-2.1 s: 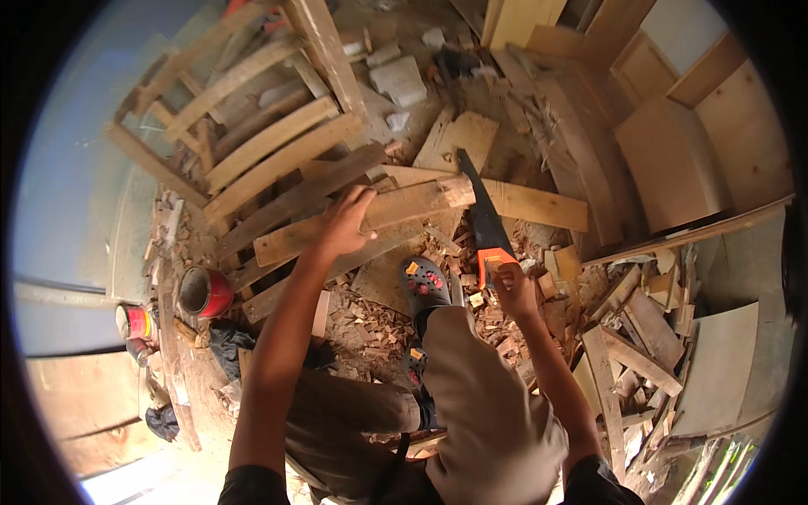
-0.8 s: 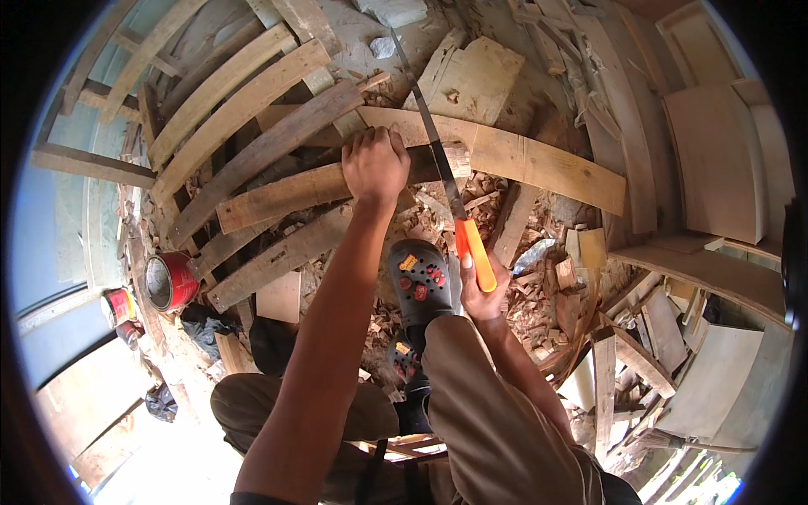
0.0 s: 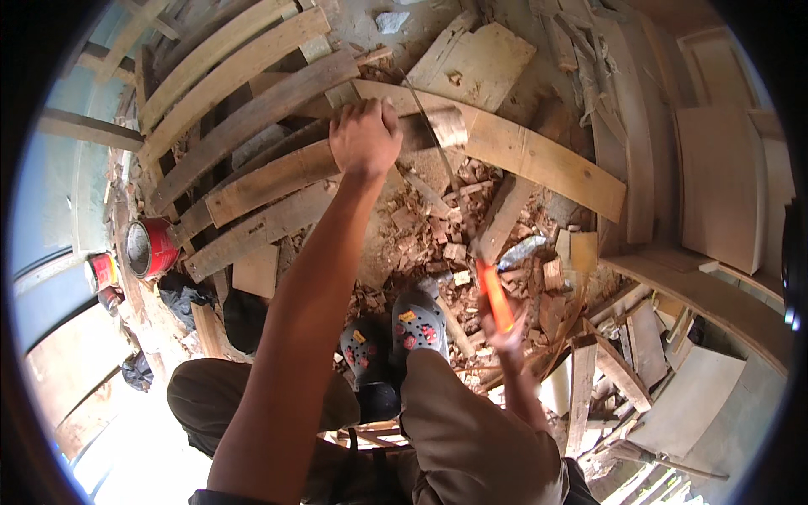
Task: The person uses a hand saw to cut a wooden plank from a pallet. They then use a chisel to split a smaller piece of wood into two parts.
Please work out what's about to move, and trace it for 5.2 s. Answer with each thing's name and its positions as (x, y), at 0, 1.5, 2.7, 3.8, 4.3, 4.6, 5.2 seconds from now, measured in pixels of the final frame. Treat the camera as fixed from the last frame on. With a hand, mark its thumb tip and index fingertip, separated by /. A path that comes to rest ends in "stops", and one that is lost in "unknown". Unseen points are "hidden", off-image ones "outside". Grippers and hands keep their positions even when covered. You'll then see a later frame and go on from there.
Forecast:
hand saw with orange handle: (467, 225) (451, 214) (454, 255) (447, 176) (436, 134) (443, 148) (435, 149)
short wooden plank: (333, 155) (331, 148) (337, 148) (338, 138) (330, 136) stops
left hand: (385, 104)/(378, 111) (398, 111)/(389, 116) (397, 112)/(386, 121) (393, 97)/(381, 104) (383, 95)/(376, 104) (398, 109)/(388, 118) (400, 117)/(387, 116)
right hand: (480, 299)/(483, 301) (445, 315)/(455, 306) (458, 313)/(458, 293) (452, 253)/(448, 249) (448, 213)/(450, 221) (440, 244)/(441, 245) (425, 229)/(426, 239)

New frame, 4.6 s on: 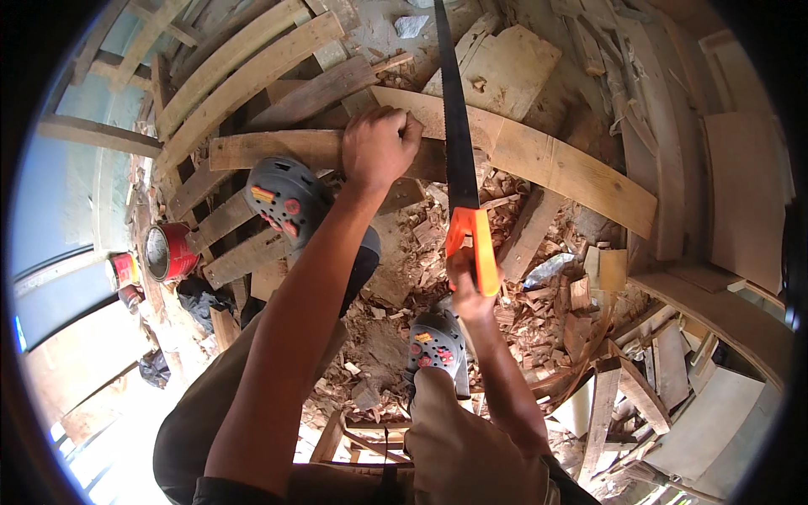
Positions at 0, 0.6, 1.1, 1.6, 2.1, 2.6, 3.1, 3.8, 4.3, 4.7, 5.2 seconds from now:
hand saw with orange handle: (460, 158) (450, 159) (461, 253) (448, 226) (455, 187) (462, 168) (471, 151) (455, 239) (462, 148) (462, 145) (460, 232)
right hand: (457, 260)/(458, 261) (441, 245)/(442, 255) (455, 339)/(459, 341) (433, 325)/(436, 329) (436, 276)/(439, 282) (453, 255)/(450, 260) (481, 245)/(483, 246) (452, 332)/(453, 317) (456, 258)/(455, 255) (458, 252)/(453, 247) (460, 313)/(461, 296)

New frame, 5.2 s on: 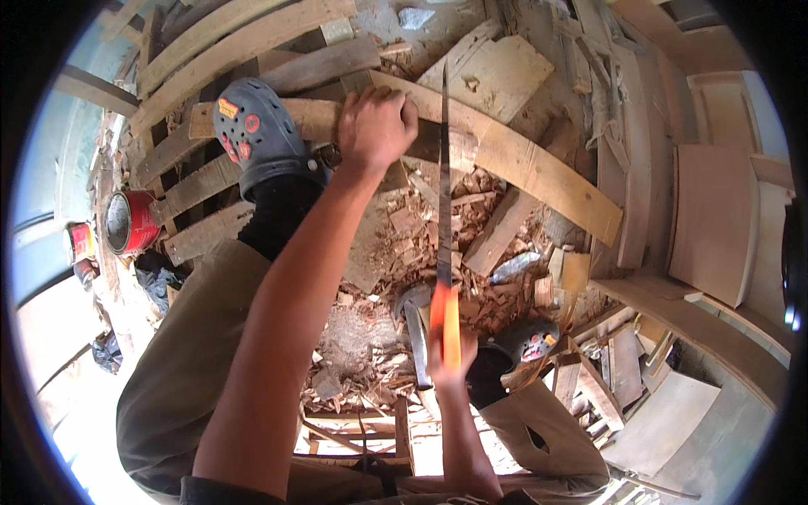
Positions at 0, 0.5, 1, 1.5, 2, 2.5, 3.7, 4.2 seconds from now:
hand saw with orange handle: (444, 227) (449, 215) (458, 173) (454, 143) (447, 226) (447, 224) (452, 158) (454, 189)
left hand: (405, 103)/(397, 107) (406, 101)/(398, 102) (417, 99)/(408, 102) (404, 90)/(396, 95) (406, 86)/(399, 88) (409, 93)/(399, 96) (410, 92)/(395, 97) (403, 84)/(392, 88)
right hand: (437, 306)/(439, 289) (439, 305)/(436, 298) (440, 261)/(437, 269) (438, 228)/(448, 223) (439, 308)/(440, 308) (440, 296)/(439, 292) (434, 240)/(436, 244) (438, 269)/(447, 273)

